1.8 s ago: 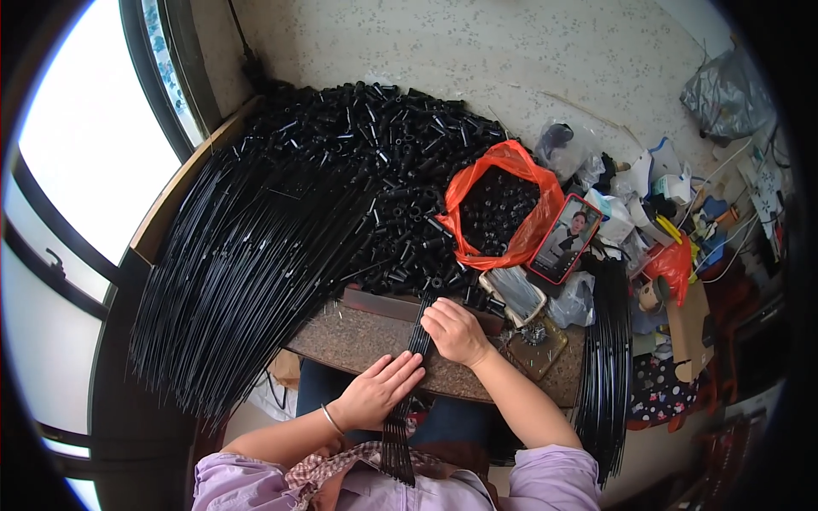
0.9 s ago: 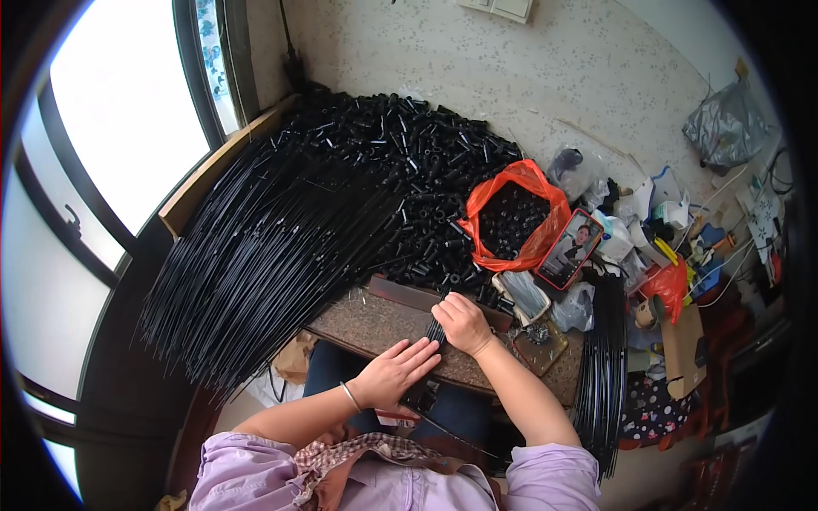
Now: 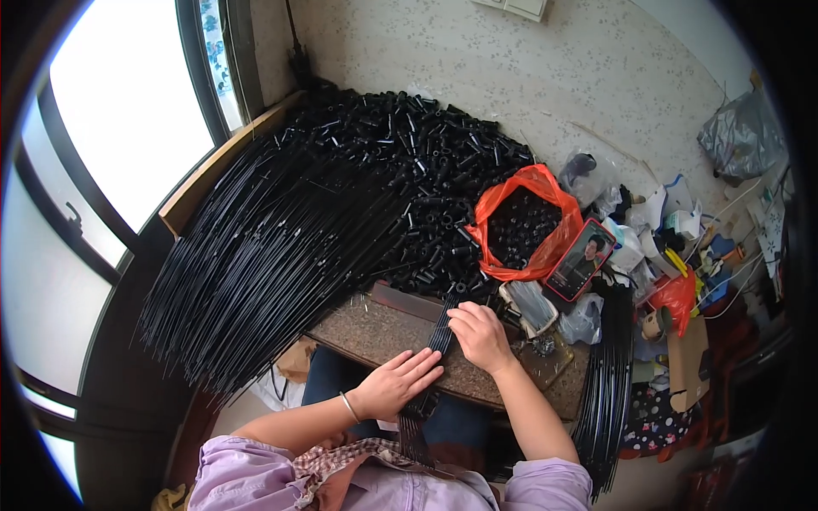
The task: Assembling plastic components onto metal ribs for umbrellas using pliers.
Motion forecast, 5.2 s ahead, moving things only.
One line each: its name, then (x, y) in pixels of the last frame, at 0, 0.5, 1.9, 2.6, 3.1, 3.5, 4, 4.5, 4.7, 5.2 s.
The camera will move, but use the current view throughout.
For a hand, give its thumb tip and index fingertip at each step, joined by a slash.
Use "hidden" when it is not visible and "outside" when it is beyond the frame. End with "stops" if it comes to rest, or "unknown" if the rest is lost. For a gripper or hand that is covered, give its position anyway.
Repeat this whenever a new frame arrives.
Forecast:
right hand: (459, 326)/(457, 320) (472, 305)/(471, 302) (448, 320)/(452, 331) (529, 302)/(535, 298) (519, 302)/(521, 302) (482, 318)/(479, 313) (479, 314)/(475, 310) (476, 307)/(477, 304) (498, 317)/(495, 312) (493, 317)/(488, 312)

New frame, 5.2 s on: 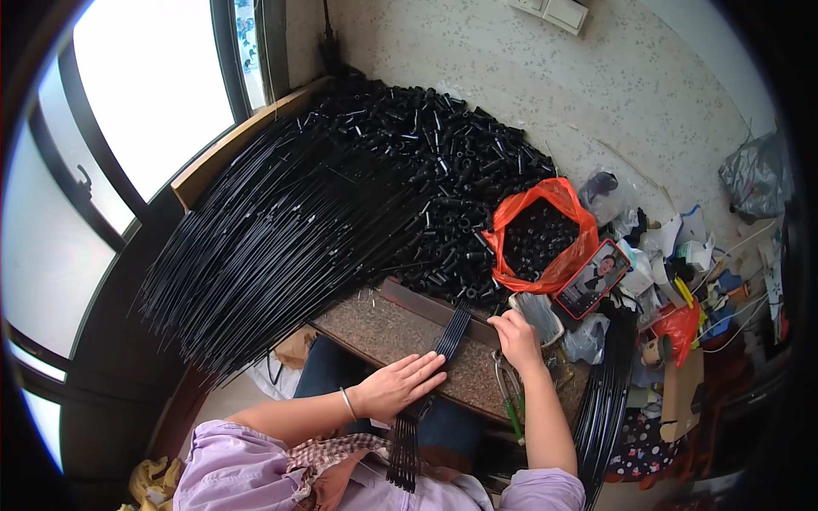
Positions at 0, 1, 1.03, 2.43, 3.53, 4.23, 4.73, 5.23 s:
bundle of black umbrella ribs: (422, 393) (428, 385) (428, 385) (421, 393) (439, 387) (455, 385) stops
left hand: (409, 409)/(445, 371) (413, 412)/(445, 371) (415, 414)/(445, 370) (422, 435)/(444, 380) (437, 415)/(463, 362) (434, 354)/(427, 352) (443, 356)/(434, 354) (440, 351)/(436, 351)
right hand: (499, 326)/(494, 321) (503, 310)/(510, 304) (518, 310)/(526, 306) (493, 324)/(489, 321) (454, 393)/(443, 375) (461, 382)/(443, 372) (464, 388)/(440, 373) (486, 393)/(444, 367)

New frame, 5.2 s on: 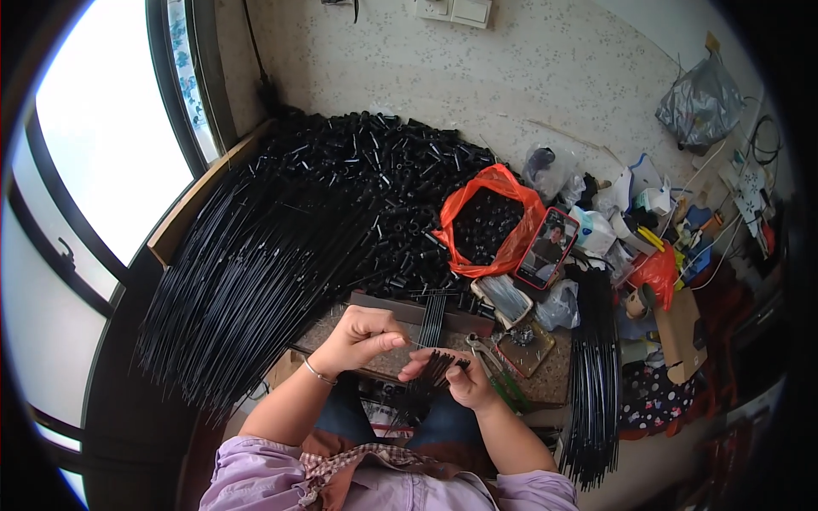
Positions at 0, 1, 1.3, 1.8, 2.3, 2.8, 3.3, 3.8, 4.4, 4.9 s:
bundle of black umbrella ribs: (429, 368) (420, 367) (424, 413) (376, 293) (493, 341) (413, 401) (412, 415) (404, 427) (402, 448) (393, 458)
black plastic umbrella runner tube: hidden hidden hidden hidden hidden hidden (435, 239) (416, 281) (387, 343) (378, 361)
thin metal tie wire: hidden hidden (428, 461) hidden hidden hidden hidden hidden (431, 380) (428, 381)
left hand: (404, 340)/(402, 342) (405, 401)/(437, 339) (424, 428)/(450, 396) (399, 297)/(407, 313) (437, 400)/(470, 393) (441, 376)/(452, 375) (431, 248)/(429, 237) (394, 280)/(396, 275) (403, 352)/(400, 346) (403, 384)/(404, 373)
right hand: (453, 369)/(414, 356) (439, 368)/(419, 371) (455, 474)/(439, 463) (413, 405)/(416, 382) (560, 304)/(533, 296) (428, 381)/(415, 370) (428, 365)/(418, 363) (422, 366)/(417, 361) (437, 383)/(435, 381) (421, 388)/(420, 386)

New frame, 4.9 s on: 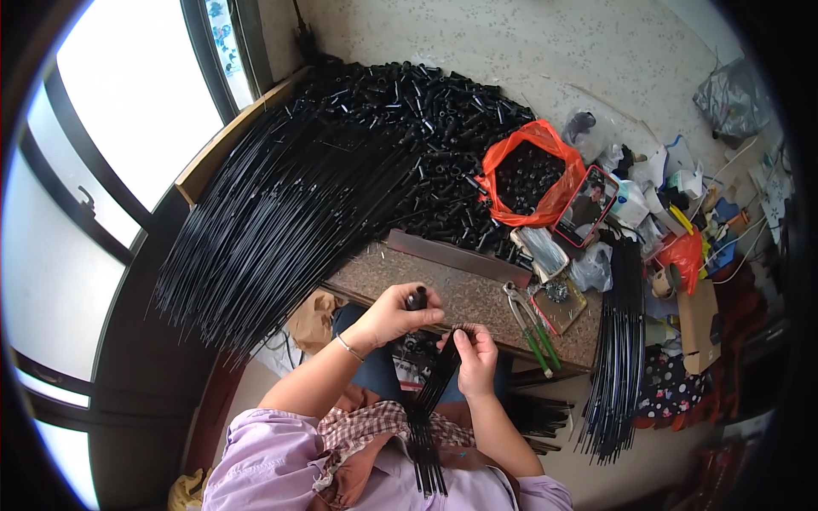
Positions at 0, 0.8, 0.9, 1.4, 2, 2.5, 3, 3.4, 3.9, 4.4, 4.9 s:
black plastic umbrella hub: hidden (444, 318) (444, 316) (443, 319) (443, 317) (429, 336) (455, 302) (448, 302) (450, 303) (443, 309) (461, 322)
black plastic umbrella runner tube: (417, 299) (408, 304) (407, 303) (402, 311) (420, 324) (406, 319) hidden hidden hidden hidden (427, 341)
thin metal tie wire: (465, 325) (461, 325) (460, 326) (455, 328) (452, 329) (448, 330) hidden hidden hidden hidden hidden
left hand: (441, 325)/(442, 314) (432, 328)/(437, 314) (432, 324)/(437, 311) (435, 330)/(440, 311) (442, 329)/(443, 315) (422, 346)/(427, 336) (456, 308)/(482, 302) (447, 317)/(459, 298) (452, 317)/(450, 302) (445, 324)/(448, 314) (452, 361)/(458, 323)
right hand: (457, 332)/(456, 330) (455, 332)/(462, 326) (453, 333)/(459, 328) (450, 333)/(457, 326) (453, 330)/(450, 331) (439, 349)/(423, 345) (445, 340)/(444, 343) (444, 343)/(438, 342) (452, 342)/(440, 336) (448, 349)/(430, 340) (456, 350)/(443, 337)

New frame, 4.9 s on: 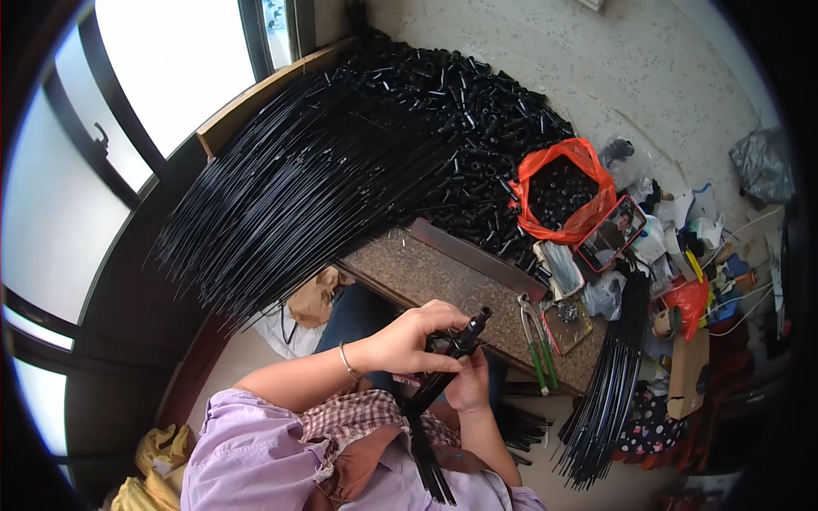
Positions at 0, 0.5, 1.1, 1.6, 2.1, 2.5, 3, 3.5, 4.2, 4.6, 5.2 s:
bundle of black umbrella ribs: (417, 402) (413, 399) (444, 360) (425, 373) (440, 346) (444, 333) (469, 336) (457, 287) (460, 296) (448, 275) (469, 283)
green-handled pliers: (536, 342) (536, 342) (536, 342) (536, 342) (536, 342) (536, 342) (536, 342) (524, 334) (471, 394) (477, 380) (482, 379)
black plastic umbrella hub: (474, 327) (487, 358) (472, 303) hidden hidden hidden hidden hidden hidden hidden hidden
black plastic umbrella runner tube: (438, 342) (460, 331) (484, 317) (450, 360) (465, 309) (460, 312) (483, 332) (472, 278) (480, 286) (467, 266) (494, 280)
thin metal tie wire: hidden hidden hidden hidden hidden (467, 326) (510, 356) hidden hidden hidden hidden
left hand: (460, 366)/(473, 329) (455, 367)/(468, 358) (478, 353)/(477, 320) (432, 385)/(447, 362) (459, 347)/(467, 324) (456, 345)/(462, 333) (491, 364)/(495, 340) (490, 337)/(501, 246) (469, 404)/(512, 297) (473, 373)/(490, 283) (484, 377)/(498, 295)
right hand: (463, 355)/(452, 338) (471, 380)/(452, 353) (462, 345)/(467, 336) (435, 385)/(446, 367) (453, 344)/(464, 340) (449, 340)/(480, 311) (523, 366)/(533, 360) (511, 389)/(516, 379) (492, 430)/(458, 430) (479, 421)/(461, 414) (466, 421)/(460, 402)

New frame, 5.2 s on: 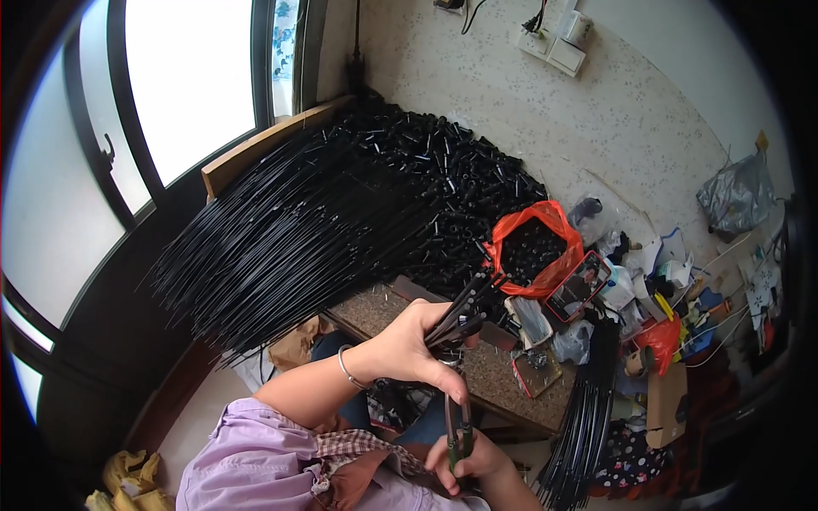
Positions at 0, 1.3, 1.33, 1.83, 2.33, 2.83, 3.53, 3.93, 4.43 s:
bundle of black umbrella ribs: (446, 330) (451, 326) (451, 326) (420, 335) (402, 327) (414, 321) (405, 317) (427, 320) (437, 322)
green-handled pliers: (458, 415) (448, 412) (445, 412) (451, 403) (502, 374) (501, 378) (450, 403) (480, 386) (476, 394)
black plastic umbrella runner tube: (467, 327) (484, 327) (484, 327) (433, 326) (419, 320) (428, 317) (424, 308) (443, 323) (454, 320)
left hand: (459, 404)/(470, 340) (472, 375)/(462, 341) (471, 375)/(463, 341) (470, 371)/(454, 344) (436, 359)/(429, 337) (435, 359)/(429, 338) (445, 337)/(438, 331) (462, 382)/(454, 334) (468, 389)/(465, 336)
right hand: (445, 451)/(438, 436) (430, 440)/(421, 428) (426, 439)/(419, 429) (430, 431)/(438, 425) (494, 435)/(496, 409) (521, 422)/(522, 407) (454, 433)/(459, 417) (494, 406)/(499, 392) (473, 416)/(483, 401)

